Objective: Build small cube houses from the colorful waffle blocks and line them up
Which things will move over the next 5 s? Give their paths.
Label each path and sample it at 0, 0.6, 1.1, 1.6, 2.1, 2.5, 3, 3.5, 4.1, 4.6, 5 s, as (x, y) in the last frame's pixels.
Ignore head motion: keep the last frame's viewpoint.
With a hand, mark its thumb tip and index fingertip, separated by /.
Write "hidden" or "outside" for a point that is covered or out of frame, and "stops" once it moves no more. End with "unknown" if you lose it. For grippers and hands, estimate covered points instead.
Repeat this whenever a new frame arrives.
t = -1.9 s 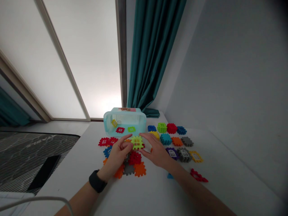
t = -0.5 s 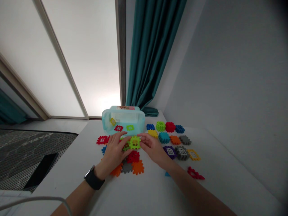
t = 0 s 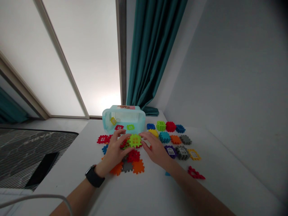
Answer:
lime green window waffle block: (135, 141) (135, 143) (136, 143) (137, 141) (135, 141) (138, 142) (148, 135) (163, 122) stops
left hand: (132, 147)/(131, 136) (133, 143)/(134, 145) (131, 141)/(134, 141) (134, 148)/(133, 139) (132, 147)/(131, 137) (134, 148)/(133, 138) (144, 140)/(143, 131) (154, 131)/(155, 127) (159, 138)/(162, 136) (158, 140)/(162, 137) (158, 141)/(161, 138)
right hand: (142, 143)/(137, 137) (138, 144)/(137, 143) (139, 140)/(136, 143) (145, 145)/(140, 144) (140, 148)/(140, 145) (141, 148)/(139, 143) (150, 140)/(148, 135) (165, 128)/(163, 122) stops

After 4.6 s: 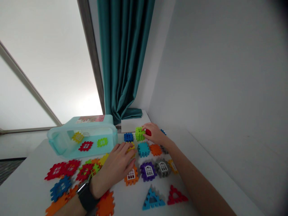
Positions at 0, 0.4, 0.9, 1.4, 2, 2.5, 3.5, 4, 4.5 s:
lime green window waffle block: (103, 142) (103, 142) (103, 142) (103, 142) (103, 142) (102, 142) (117, 153) (121, 155) (124, 151)
left hand: (133, 159)/(137, 154) (132, 160)/(137, 155) (132, 161)/(136, 156) (131, 159)/(135, 154) (100, 150)/(102, 143) (101, 146)/(101, 143) (107, 163)/(109, 156) (112, 165)/(112, 158) (117, 155)/(118, 154)
right hand: (144, 135)/(142, 131) (144, 135)/(142, 132) (144, 135)/(142, 132) (145, 134)/(143, 131) (132, 151)/(126, 148) (127, 160)/(122, 158) (128, 154)/(122, 153) (130, 156)/(125, 157) (132, 154)/(128, 152)

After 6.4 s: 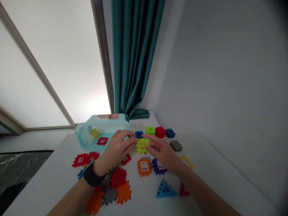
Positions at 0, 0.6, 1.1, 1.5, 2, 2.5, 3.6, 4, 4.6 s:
lime green window waffle block: (143, 145) (143, 142) (142, 143) (140, 142) (141, 142) (151, 130) stops
left hand: (134, 142)/(138, 141) (135, 145)/(138, 142) (139, 150)/(138, 138) (136, 148)/(136, 137) (138, 148)/(137, 138) (134, 144)/(137, 140) (136, 148)/(140, 146) (136, 148)/(139, 146) (136, 148)/(138, 148)
right hand: (145, 148)/(141, 138) (144, 144)/(148, 141) (144, 143)/(144, 136) (147, 146)/(143, 137) (145, 149)/(141, 142) (153, 135)/(151, 129) stops

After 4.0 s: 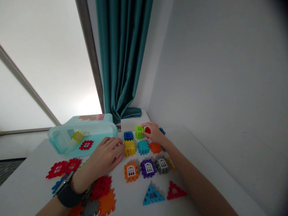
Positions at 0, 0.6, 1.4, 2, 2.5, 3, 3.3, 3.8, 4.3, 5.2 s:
yellow waffle block: (78, 136) (78, 136) (78, 136) (78, 136) (78, 136) (79, 140) (82, 144) (86, 150) (88, 159) (93, 162)
red window waffle block: (86, 145) (86, 145) (86, 145) (86, 145) (85, 145) (85, 144) (89, 146) (94, 152) (98, 157) hidden
left hand: (122, 152)/(125, 150) (121, 152)/(124, 151) (114, 152)/(116, 148) (73, 170)/(77, 169) (69, 173)/(70, 174) (70, 171)/(69, 173) (70, 171)/(70, 174) (70, 172)/(72, 173) (74, 174)/(80, 164) (81, 159)/(90, 151)
right hand: (142, 133)/(142, 129) (143, 133)/(142, 128) (130, 149)/(124, 143) (98, 168)/(91, 163) (84, 146)/(81, 142) (79, 146)/(75, 137) (83, 147)/(78, 145) (90, 158)/(84, 154) (93, 165)/(87, 161) (92, 162)/(98, 169)

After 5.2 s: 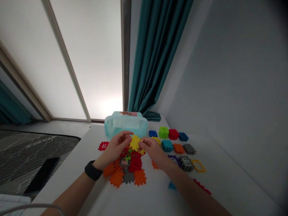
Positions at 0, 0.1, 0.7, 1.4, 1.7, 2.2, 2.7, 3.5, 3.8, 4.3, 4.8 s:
yellow waffle block: (135, 143) (137, 143) (142, 138) (138, 134) (142, 138) (146, 141) (142, 139) (144, 142) (144, 142) (145, 142) (147, 145)
left hand: (131, 138)/(133, 136) (133, 137)/(135, 134) (139, 143)/(141, 138) (135, 136)/(135, 134) (138, 144)/(141, 140) (141, 144)/(142, 136) (139, 136)/(138, 134) (142, 147)/(142, 132) (141, 147)/(141, 136) (143, 145)/(142, 143) (144, 141)/(142, 143)
right hand: (137, 142)/(139, 149) (140, 141)/(141, 147) (148, 138)/(146, 140) (148, 139)/(145, 136) (148, 141)/(147, 135) (151, 140)/(148, 135) (148, 145)/(147, 142) (150, 148)/(146, 140) (150, 147)/(148, 137) (152, 144)/(148, 144) (150, 140)/(148, 142)

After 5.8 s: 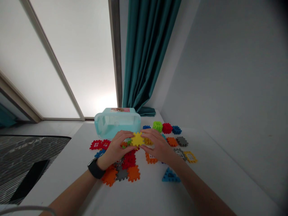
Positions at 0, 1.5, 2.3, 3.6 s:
yellow waffle block: (137, 140) (148, 134) (150, 135) (150, 136)
left hand: (135, 147)/(134, 138) (145, 140)/(143, 131) (142, 140)/(145, 136) (145, 143)/(147, 137)
right hand: (142, 146)/(140, 139) (151, 139)/(149, 134) (153, 139)/(152, 135) (152, 140)/(151, 136)

